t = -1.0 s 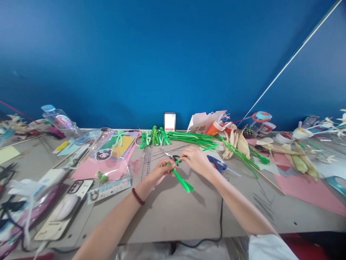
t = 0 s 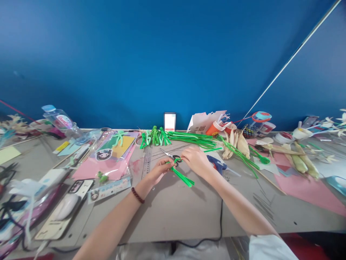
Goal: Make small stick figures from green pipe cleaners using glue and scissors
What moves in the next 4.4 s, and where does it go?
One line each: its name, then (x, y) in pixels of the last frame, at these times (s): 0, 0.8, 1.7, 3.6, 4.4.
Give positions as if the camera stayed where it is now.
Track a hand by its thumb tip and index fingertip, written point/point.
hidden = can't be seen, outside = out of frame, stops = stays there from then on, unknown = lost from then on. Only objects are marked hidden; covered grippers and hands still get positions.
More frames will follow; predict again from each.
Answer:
green pipe cleaner stick figure: (179, 174) (172, 163) (165, 157) (176, 162) (176, 165)
small black-handled scissors: (174, 157) (174, 157) (177, 151) (176, 164) (176, 164)
single green pipe cleaner length: (210, 150) (180, 140) (170, 133) (181, 137) (174, 141)
left hand: (175, 164)/(174, 166) (166, 155)/(165, 157) (159, 151)/(160, 151) (170, 158)/(167, 158) (170, 158)/(169, 158)
right hand: (182, 156)/(182, 160) (184, 151)/(180, 149) (180, 156)/(179, 153) (179, 164)/(180, 166) (174, 168)/(179, 172)

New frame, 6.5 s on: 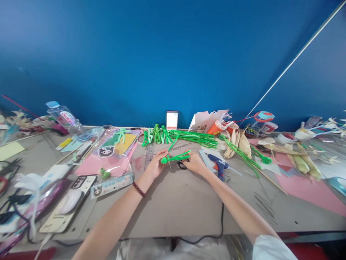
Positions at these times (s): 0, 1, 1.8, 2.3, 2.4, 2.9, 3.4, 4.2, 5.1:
left hand: (168, 153)/(167, 151) (173, 156)/(175, 157) (176, 159)/(178, 160) (174, 157)/(176, 157) (173, 156)/(175, 157) (175, 157)/(175, 160) (175, 157)/(174, 159) (178, 159)/(176, 159) (174, 157)/(173, 159)
right hand: (185, 160)/(183, 157) (177, 158)/(176, 160) (177, 157)/(177, 162) (177, 158)/(178, 155) (177, 158)/(178, 155) (178, 158)/(177, 158) (178, 157)/(177, 158) (179, 159)/(177, 159) (192, 147)/(192, 148)

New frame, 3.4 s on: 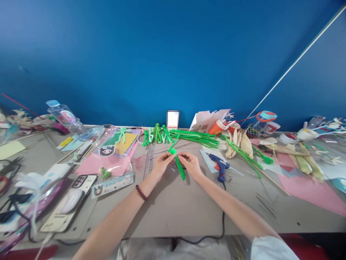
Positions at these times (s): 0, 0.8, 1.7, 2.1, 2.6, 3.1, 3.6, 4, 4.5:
single green pipe cleaner length: (174, 144) (174, 144) (174, 144) (174, 144) (174, 144) (174, 144) (175, 138) (177, 134) (189, 127)
left hand: (176, 156)/(175, 159) (179, 159)/(176, 159) (175, 156)/(174, 159) (173, 155)/(174, 158) (172, 155)/(173, 157) (171, 155)/(172, 155) (168, 153)/(173, 153) (175, 157)/(174, 156) (176, 157)/(173, 155)
right hand: (179, 156)/(177, 158) (180, 158)/(178, 159) (193, 147)/(193, 148) (186, 149)/(188, 152) (188, 150)/(187, 150) (181, 149)/(179, 148) (170, 149)/(170, 150) (173, 141)/(171, 143) (187, 136)/(182, 136)

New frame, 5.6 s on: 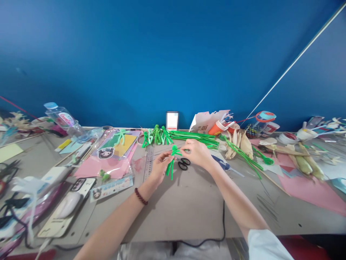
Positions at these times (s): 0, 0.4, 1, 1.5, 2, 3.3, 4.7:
right hand: (183, 150)/(181, 153) (182, 151)/(181, 154) (177, 152)/(175, 154) (176, 152)/(173, 155) (174, 152)/(171, 153) (174, 151)/(172, 151) (173, 154)/(171, 155)

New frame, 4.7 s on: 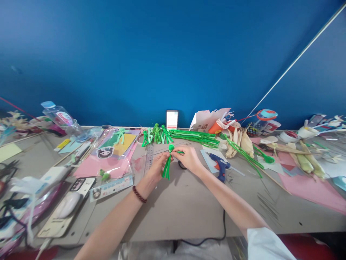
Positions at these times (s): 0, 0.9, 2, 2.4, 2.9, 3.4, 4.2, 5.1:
green pipe cleaner stick figure: (169, 159) (169, 158) (168, 158) (169, 157) (168, 157) (169, 156) (169, 155) (171, 152)
single green pipe cleaner length: (180, 152) (179, 152) (181, 150) (181, 149) (180, 151) (185, 166) (185, 168) (184, 170)

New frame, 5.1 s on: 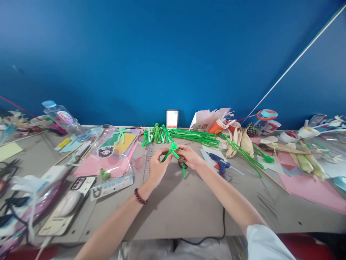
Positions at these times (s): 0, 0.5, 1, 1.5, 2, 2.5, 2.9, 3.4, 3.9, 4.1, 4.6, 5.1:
green pipe cleaner stick figure: (171, 151) (169, 151) (169, 156) (167, 155) (171, 154) (169, 150) (169, 150) (169, 150) (168, 150) (172, 155) (172, 158) (173, 159)
single green pipe cleaner length: (184, 169) (181, 171) (183, 170) (178, 154) (180, 153) (179, 153) (180, 153) (180, 154) (179, 153) (178, 151) (181, 149) (184, 147)
left hand: (172, 155)/(171, 151) (169, 154)/(170, 153) (169, 153)/(170, 152) (166, 149)/(166, 153) (168, 152)/(166, 150) (169, 151)/(168, 149) (169, 152)/(168, 149) (170, 152)/(169, 150) (169, 151)/(167, 151) (169, 151)/(167, 153) (171, 154)/(169, 152) (174, 156)/(171, 156)

